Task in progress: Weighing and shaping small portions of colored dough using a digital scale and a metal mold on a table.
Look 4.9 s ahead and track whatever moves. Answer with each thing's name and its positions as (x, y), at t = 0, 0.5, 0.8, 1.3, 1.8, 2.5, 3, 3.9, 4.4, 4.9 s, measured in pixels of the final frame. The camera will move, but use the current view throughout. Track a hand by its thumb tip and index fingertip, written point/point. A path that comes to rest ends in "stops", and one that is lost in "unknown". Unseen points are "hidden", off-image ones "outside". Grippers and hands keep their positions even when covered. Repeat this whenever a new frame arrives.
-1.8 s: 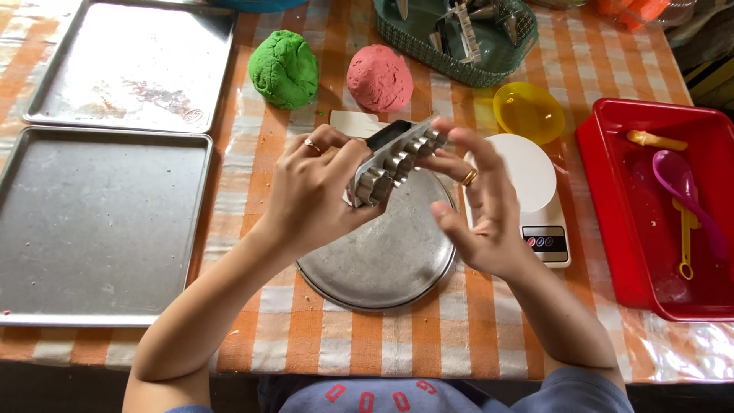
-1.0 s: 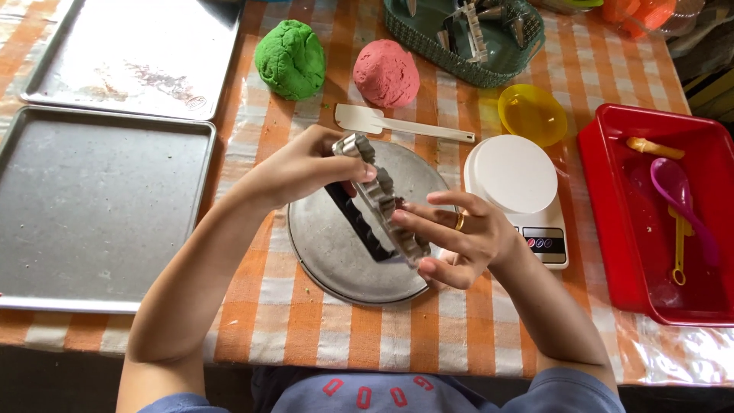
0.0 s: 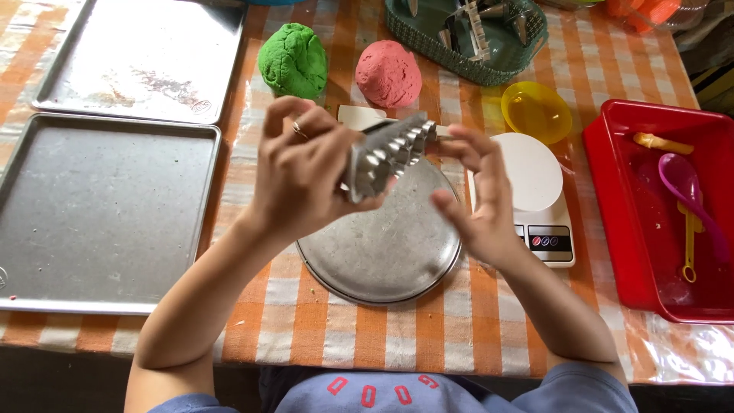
metal flower mold with black handle: (389, 153) (362, 160) (370, 178) (359, 168) (405, 174) (373, 154) (363, 122) (383, 125) (405, 147) (401, 131)
left hand: (394, 182)/(354, 147) (355, 154)/(344, 150) (358, 144)/(356, 152) (356, 146)/(353, 149) (374, 186)/(375, 198) (363, 151)/(332, 148) (387, 155)/(326, 135) (391, 158)/(358, 118) (407, 181)/(386, 139) (395, 150)/(390, 158)
right hand: (432, 195)/(451, 133) (430, 239)/(422, 204) (439, 264)/(431, 224) (426, 258)/(413, 216) (451, 185)/(429, 149) (424, 211)/(430, 177) (540, 103)/(545, 84) (596, 77)/(563, 73) (421, 206)/(427, 155) (482, 185)/(445, 137)

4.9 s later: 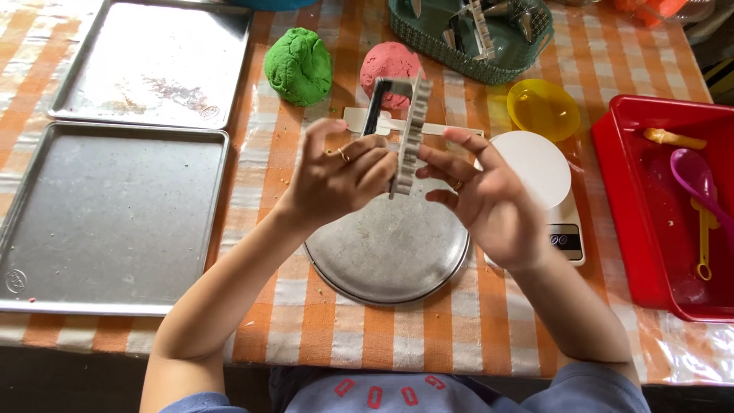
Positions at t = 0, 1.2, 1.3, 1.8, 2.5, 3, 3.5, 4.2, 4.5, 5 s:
metal flower mold with black handle: (404, 132) (393, 220) (404, 191) (418, 158) (410, 151) (411, 147) (410, 132) (392, 138) (391, 136) (413, 158)
left hand: (398, 151)/(393, 159) (398, 204)/(391, 195) (405, 210)/(382, 180) (406, 183)/(392, 184) (386, 174)/(382, 180) (406, 208)/(373, 165) (413, 177)/(382, 158) (406, 167)/(376, 142) (406, 166)/(376, 141) (421, 191)/(397, 149)
right hand: (485, 185)/(448, 137) (428, 265)/(411, 217) (425, 248)/(425, 209) (481, 196)/(465, 174) (436, 238)/(447, 165) (556, 103)/(558, 88) (553, 109)/(548, 98) (571, 97)/(570, 78) (570, 88)/(563, 72) (459, 187)/(439, 165)

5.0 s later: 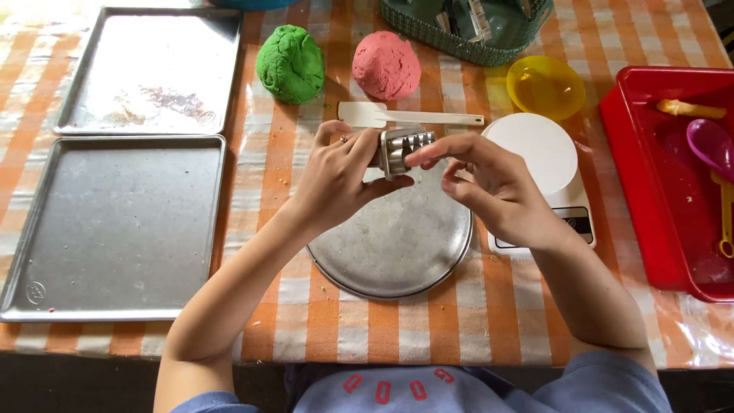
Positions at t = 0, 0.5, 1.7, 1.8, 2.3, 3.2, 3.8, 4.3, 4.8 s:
metal flower mold with black handle: (401, 150) (406, 147) (403, 147) (393, 123) (405, 160) (362, 264) (391, 197) (403, 165) (414, 170)
left hand: (412, 184)/(385, 143) (381, 152)/(387, 151) (398, 154)/(383, 161) (382, 150)/(386, 153) (402, 189)/(373, 156) (371, 199)/(383, 214) (400, 225)/(369, 193) (377, 209)/(360, 156) (397, 230)/(368, 171)
right hand: (446, 178)/(424, 157) (437, 207)/(426, 161) (482, 195)/(458, 134) (491, 189)/(455, 133) (452, 201)/(441, 165) (426, 293)/(378, 261) (500, 260)/(465, 156) (501, 287)/(457, 194) (419, 292)/(429, 224)

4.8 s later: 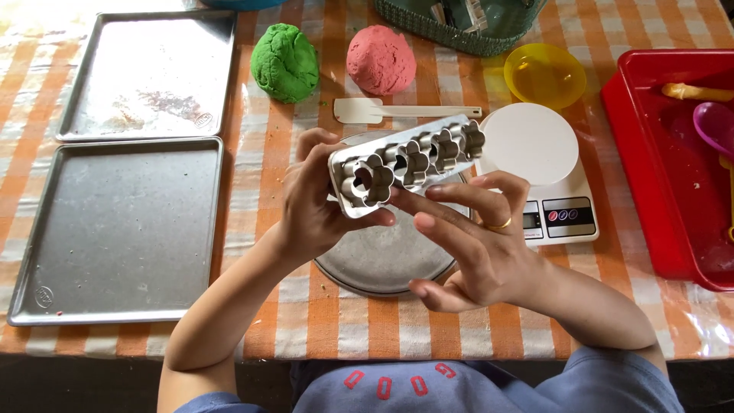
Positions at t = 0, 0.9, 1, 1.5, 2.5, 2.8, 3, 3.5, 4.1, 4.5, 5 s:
metal flower mold with black handle: (405, 163) (402, 159) (401, 152) (363, 171) (328, 163) (317, 155) (330, 179) (354, 178) (256, 160) stops
left hand: (391, 225)/(359, 165) (361, 212)/(369, 220) (364, 210)/(370, 221) (336, 209)/(314, 158) (309, 209)/(232, 138) (278, 158)/(262, 93) (328, 212)/(304, 207) (404, 220)/(407, 200) (280, 203)/(261, 206) (266, 123)/(360, 102) (367, 149)/(433, 135)
right hand: (411, 287)/(418, 218) (448, 273)/(449, 201) (511, 245)/(477, 152) (434, 237)/(435, 181) (453, 207)/(460, 135) (420, 243)/(413, 200) (400, 243)/(394, 205) (489, 126)/(478, 84) (487, 93)/(452, 88) (410, 211)/(392, 149) (381, 250)/(364, 150)

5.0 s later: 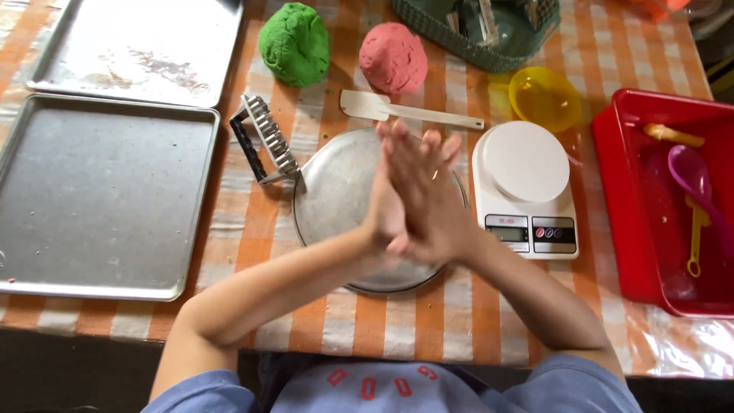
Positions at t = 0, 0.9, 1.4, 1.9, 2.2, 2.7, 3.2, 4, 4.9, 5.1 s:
left hand: (383, 145)/(448, 140) (304, 94)/(384, 52) (306, 100)/(397, 83) (340, 127)/(419, 102) (391, 225)/(432, 148) (343, 190)/(402, 115) (460, 223)/(502, 183) (370, 106)/(451, 122) (354, 96)/(353, 94) (342, 88)/(343, 90)
right hand: (393, 248)/(387, 145) (539, 87)/(534, 94) (390, 241)/(386, 170) (389, 279)/(409, 150) (411, 319)/(419, 200) (409, 370)/(393, 223) (473, 216)/(529, 110) (412, 232)/(401, 155) (415, 124)/(417, 102) (398, 122)/(404, 101)

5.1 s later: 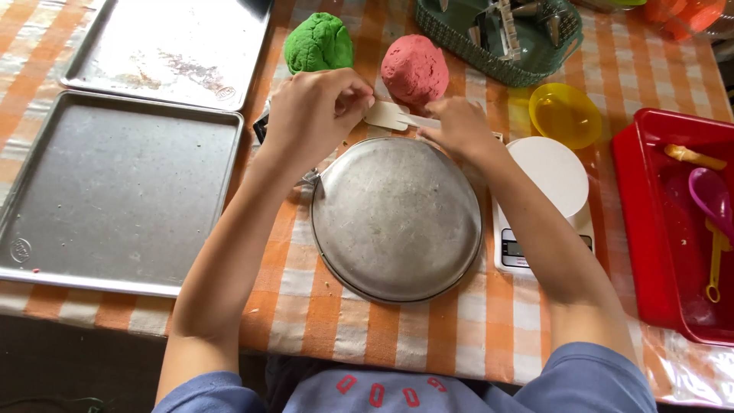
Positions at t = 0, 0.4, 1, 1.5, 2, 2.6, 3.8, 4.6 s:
white spatula: (427, 123) (389, 114) (498, 62) (508, 4) (496, 38) (483, 64) (504, 81) (521, 93)
left hand: (368, 99)/(369, 102) (355, 116)/(345, 112) (349, 111)/(354, 81) (395, 80)/(394, 73) (389, 72)/(400, 75) (387, 70)/(392, 78) (384, 70)/(402, 71) (381, 82)/(391, 63)
right hand: (416, 133)/(424, 112) (415, 127)/(415, 122) (454, 59)/(478, 58) (433, 45)/(439, 7) (428, 59)/(457, 61) (424, 80)/(454, 87) (455, 105)/(462, 116) (434, 114)/(464, 117)

